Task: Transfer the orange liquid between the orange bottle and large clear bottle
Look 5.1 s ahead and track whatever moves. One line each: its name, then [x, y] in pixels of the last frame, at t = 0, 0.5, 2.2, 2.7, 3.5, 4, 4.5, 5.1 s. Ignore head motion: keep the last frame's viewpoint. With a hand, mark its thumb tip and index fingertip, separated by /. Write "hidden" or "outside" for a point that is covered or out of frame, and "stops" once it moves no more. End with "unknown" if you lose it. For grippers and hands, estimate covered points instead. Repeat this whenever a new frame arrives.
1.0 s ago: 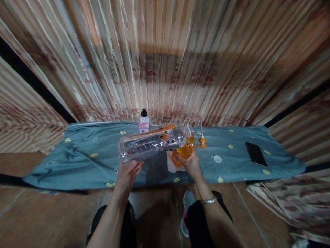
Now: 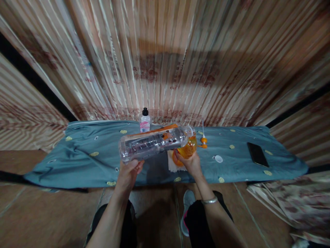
left hand: [141, 157]/[137, 153] [141, 158]/[137, 151] [141, 159]/[138, 151] [141, 158]/[137, 153] [143, 158]/[137, 153] [143, 157]/[136, 146] stops

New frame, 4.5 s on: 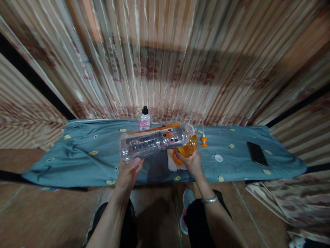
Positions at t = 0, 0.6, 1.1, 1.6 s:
left hand: [144, 157]/[135, 144] [144, 157]/[136, 145] [144, 157]/[136, 146] [142, 157]/[136, 153]

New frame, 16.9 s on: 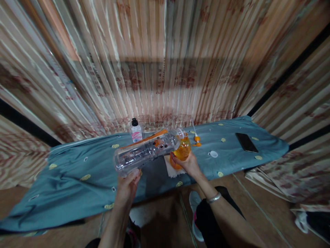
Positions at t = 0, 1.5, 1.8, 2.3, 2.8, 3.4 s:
left hand: [141, 169]/[131, 160] [139, 169]/[133, 162] [140, 170]/[133, 167] [141, 171]/[133, 161] [142, 170]/[132, 157] [141, 171]/[132, 161]

